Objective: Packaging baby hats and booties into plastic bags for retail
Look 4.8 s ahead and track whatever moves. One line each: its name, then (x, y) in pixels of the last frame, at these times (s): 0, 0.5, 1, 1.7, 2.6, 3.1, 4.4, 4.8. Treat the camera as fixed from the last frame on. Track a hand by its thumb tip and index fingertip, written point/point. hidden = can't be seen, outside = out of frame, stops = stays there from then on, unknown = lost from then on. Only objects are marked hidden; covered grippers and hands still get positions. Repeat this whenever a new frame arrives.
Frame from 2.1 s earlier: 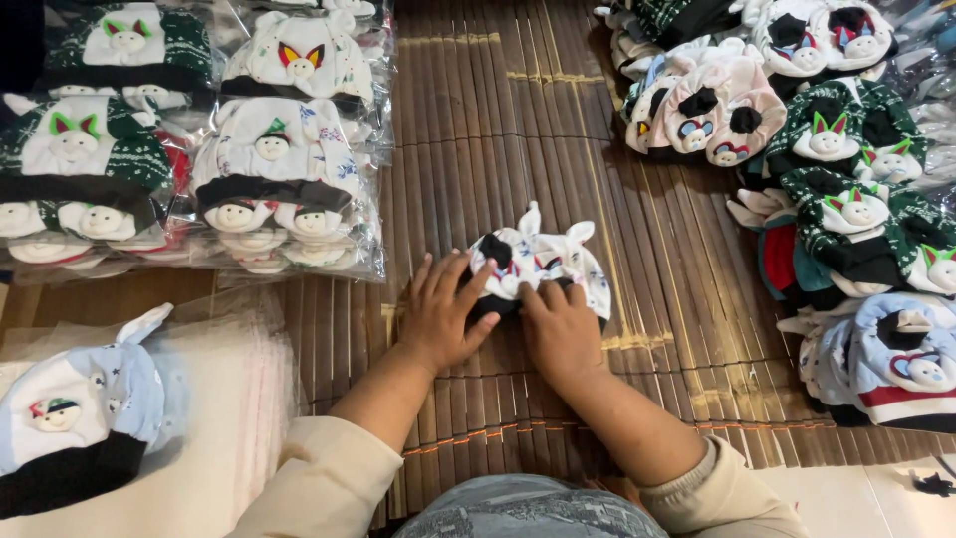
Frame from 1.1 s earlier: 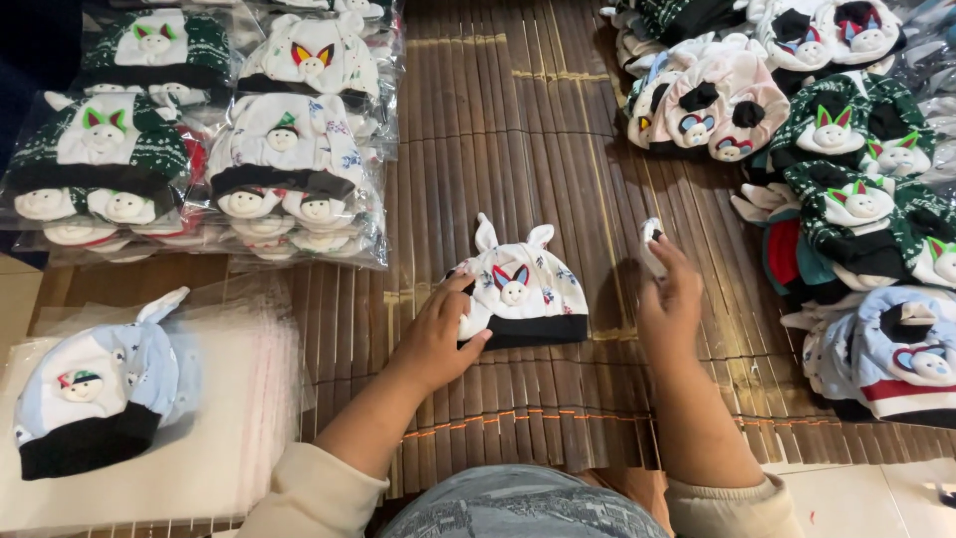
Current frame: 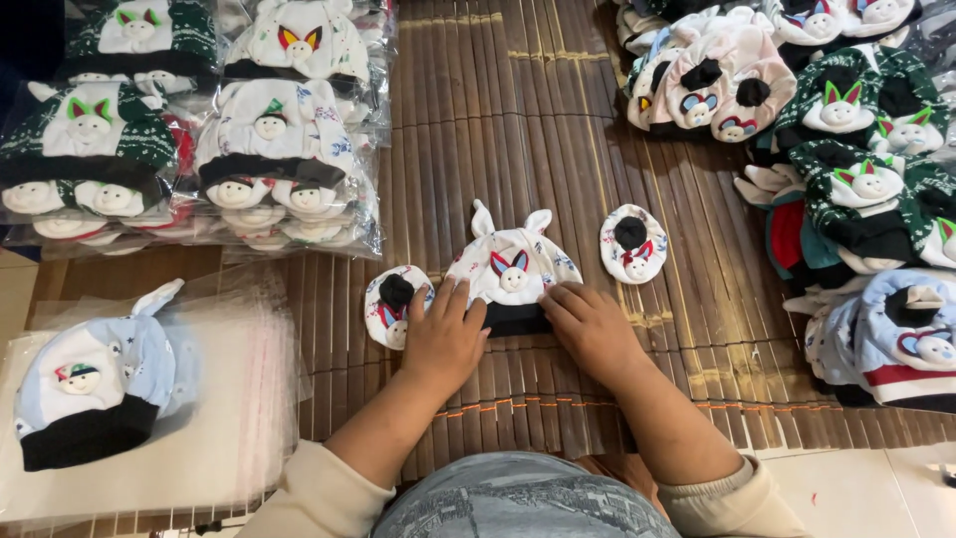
white floral baby hat with black brim: (512, 278) (524, 304) (540, 177) (507, 241) (547, 248) (540, 236) (522, 253) (522, 253)
left hand: (488, 326)/(480, 300) (488, 320)/(486, 311) (459, 180)/(463, 178) (473, 294)/(507, 265) (535, 203)/(521, 196) (531, 183)/(536, 179) (531, 325)/(540, 268) (527, 302)/(528, 271)
right hand: (546, 314)/(538, 297) (598, 300)/(583, 293) (644, 197)/(612, 165) (555, 283)/(527, 263) (488, 325)/(493, 275) (495, 319)/(483, 296) (620, 298)/(618, 238) (649, 266)/(649, 248)

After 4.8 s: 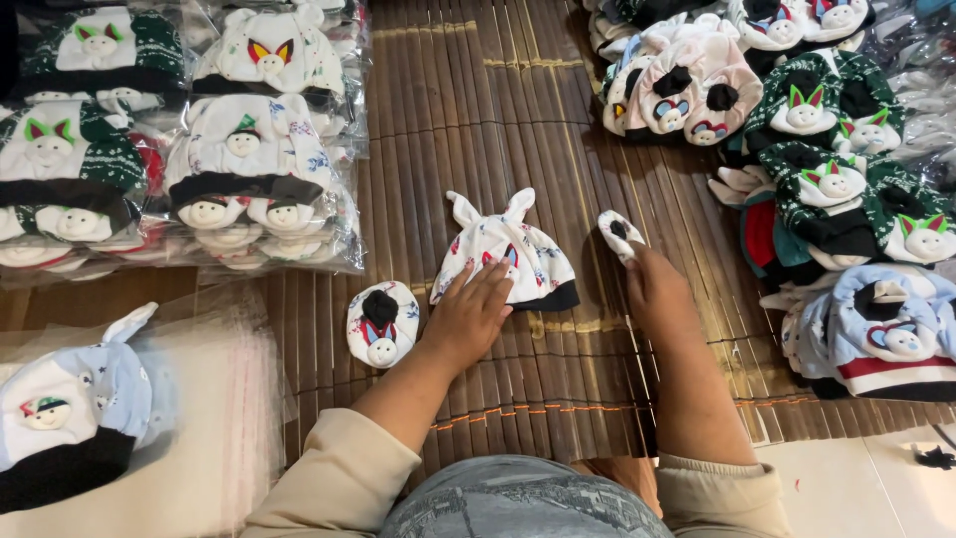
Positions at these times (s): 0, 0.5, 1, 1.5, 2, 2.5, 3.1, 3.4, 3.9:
white floral baby bootie: (620, 238) (658, 261) (635, 246) (516, 292) (531, 293) (543, 306) stops
left hand: (514, 307)/(514, 276) (509, 302)/(515, 279) (502, 253)/(506, 243) (501, 252)/(506, 240) (513, 259)/(523, 246) (509, 279)/(523, 265) (490, 282)/(499, 265) (490, 290)/(497, 264) (504, 298)/(496, 264)
right hand: (632, 268)/(631, 250) (701, 266)/(696, 269) (669, 262)/(659, 253) (514, 328)/(502, 302) (526, 313)/(527, 289) (550, 325)/(549, 302) (566, 313)/(561, 303) (570, 296)/(569, 285) (561, 293)/(555, 300)

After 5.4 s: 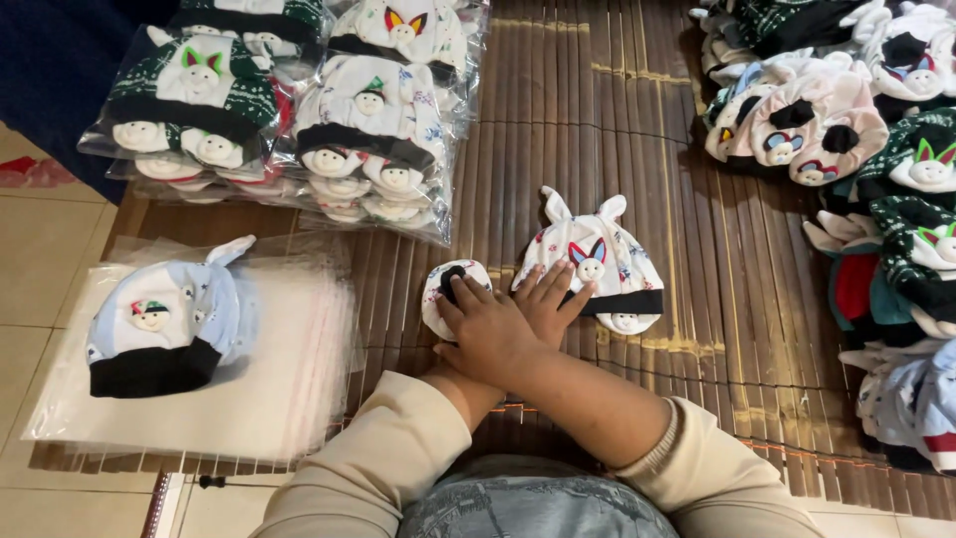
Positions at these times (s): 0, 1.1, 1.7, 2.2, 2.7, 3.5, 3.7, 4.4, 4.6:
white floral baby bootie: (451, 294) (656, 292) (682, 286) (563, 296) (556, 312) (552, 323) stops
left hand: (571, 304)/(596, 281) (562, 305)/(569, 277) (555, 292)/(553, 281) (546, 274)/(544, 267) (564, 284)/(561, 275) (525, 302)/(530, 279) (523, 304)/(520, 269) (524, 301)/(527, 269) (517, 295)/(539, 271)
right hand: (445, 351)/(441, 299) (703, 303)/(694, 292) (673, 313)/(685, 294) (557, 329)/(539, 301) (539, 332)/(550, 305) (595, 322)/(589, 309) (636, 314)/(636, 288) (649, 311)/(643, 297) (650, 313)/(646, 298)

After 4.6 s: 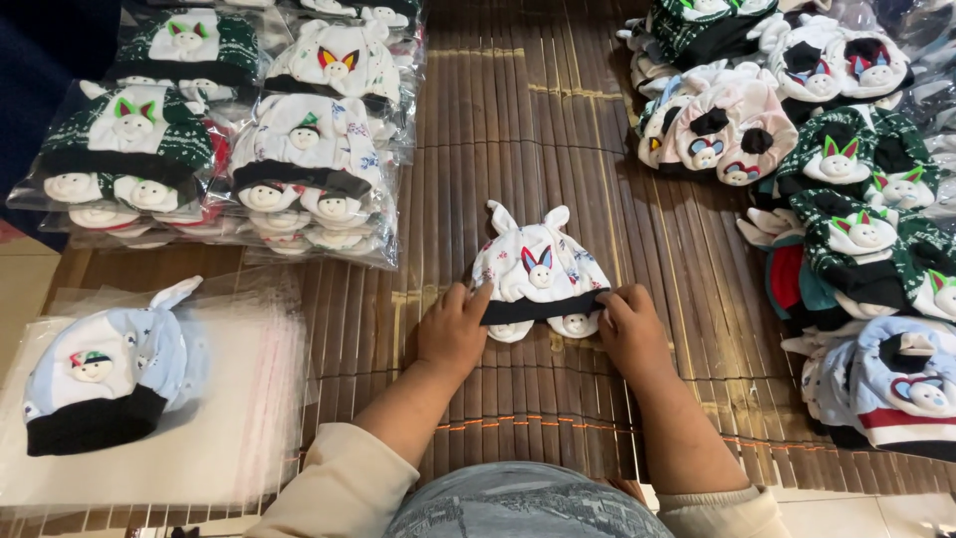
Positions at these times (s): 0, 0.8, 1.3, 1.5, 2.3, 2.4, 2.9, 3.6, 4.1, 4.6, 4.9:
white floral baby hat with black brim: (538, 272) (518, 282) (518, 282) (518, 282) (518, 282) (518, 282) (518, 282) (518, 282) (518, 282) (518, 282) (538, 276)
clear plastic bag: hidden hidden hidden hidden hidden hidden (270, 392) (275, 385) (338, 373) (402, 362) (407, 359)
left hand: (473, 309)/(490, 284) (525, 295)/(526, 249) (519, 296)/(520, 252) (495, 308)/(493, 262) (257, 398)/(242, 363) (253, 395)/(242, 360) (251, 392)/(241, 357) (243, 392)/(221, 357) (256, 390)/(211, 358) (399, 366)/(383, 325) (451, 372)/(448, 324)
right hand: (605, 314)/(599, 300) (533, 283)/(536, 244) (526, 287)/(529, 246) (518, 292)/(530, 246) (516, 295)/(533, 251) (517, 292)/(533, 251) (319, 426)/(286, 388) (319, 358)/(295, 362) (438, 325)/(419, 331) (541, 308)/(538, 286) (570, 288)/(614, 273)

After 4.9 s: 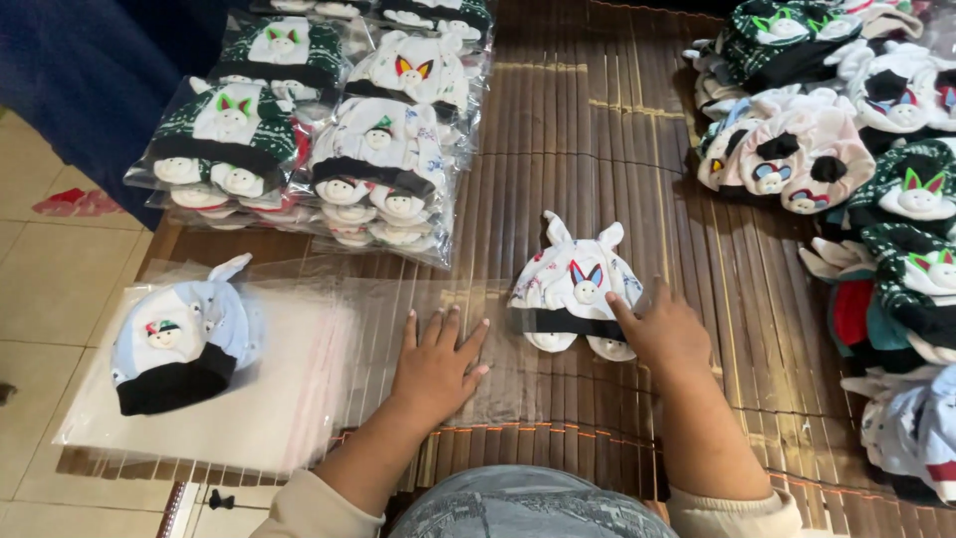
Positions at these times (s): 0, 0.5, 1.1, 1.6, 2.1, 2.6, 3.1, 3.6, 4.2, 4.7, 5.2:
white floral baby hat with black brim: (578, 284) (599, 289) (655, 286) (664, 277) (667, 277) (656, 252) (642, 253) (643, 268) (713, 265) (710, 258) (703, 256)
white floral baby bootie: (609, 348) (631, 352) (695, 337) (692, 331) (698, 324) hidden hidden hidden hidden hidden hidden
white floral baby bootie: (550, 341) (564, 347) (629, 348) (628, 344) (637, 346) hidden hidden hidden hidden hidden hidden
clear plastic bag: (441, 353) (444, 348) (459, 329) (459, 329) (459, 329) (459, 329) (459, 329) (463, 334) (551, 278) (549, 237) (545, 233)
left hand: (482, 370)/(484, 323) (495, 369)/(517, 324) (555, 336)/(593, 310) (562, 325)/(623, 300) (584, 332)/(633, 303) (623, 341)/(635, 312) (619, 335)/(603, 321) (551, 357)/(525, 308) (606, 342)/(611, 296) (594, 319)/(593, 272) (588, 318)/(580, 296)
right hand: (610, 301)/(657, 290) (628, 319)/(655, 303) (677, 298)/(711, 281) (671, 299)/(709, 292) (684, 302)/(710, 293) (653, 307)/(659, 273) (625, 343)/(620, 293) (654, 325)/(667, 285) (703, 309)/(736, 285) (695, 312)/(727, 285) (690, 319)/(713, 284)

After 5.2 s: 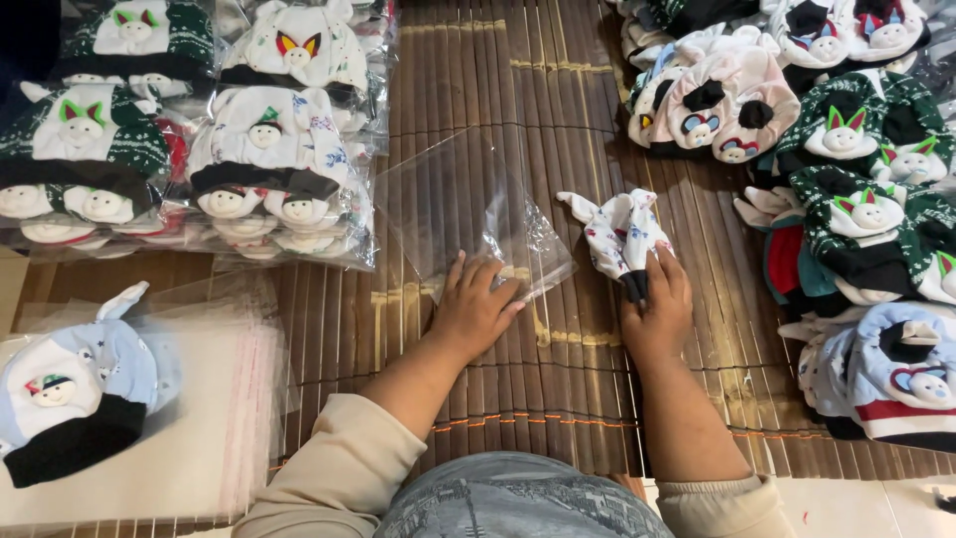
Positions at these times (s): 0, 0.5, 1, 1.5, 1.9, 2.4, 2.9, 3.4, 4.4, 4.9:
white floral baby hat with black brim: (623, 236) (624, 238) (622, 238) (626, 237) (636, 233) (540, 317) (545, 301) (544, 324) (543, 317) (569, 275)
clear plastic bag: (471, 221) (473, 216) (484, 208) (485, 208) (474, 198) (476, 189) (474, 193) (473, 194) (480, 199) (464, 191)
left hand: (525, 305)/(515, 283) (516, 285)/(518, 283) (512, 296)/(532, 288) (508, 281)/(521, 270) (498, 264)/(500, 255) (498, 240)/(501, 235) (480, 250)/(494, 234) (484, 254)/(482, 242) (493, 262)/(500, 234) (492, 276)/(504, 235)
right hand: (626, 291)/(644, 255) (628, 291)/(643, 255) (627, 294)/(642, 254) (631, 291)/(645, 252) (644, 276)/(666, 244) (591, 357)/(586, 310) (590, 334)/(586, 292) (588, 355)/(579, 313) (592, 348)/(580, 313) (604, 302)/(619, 274)

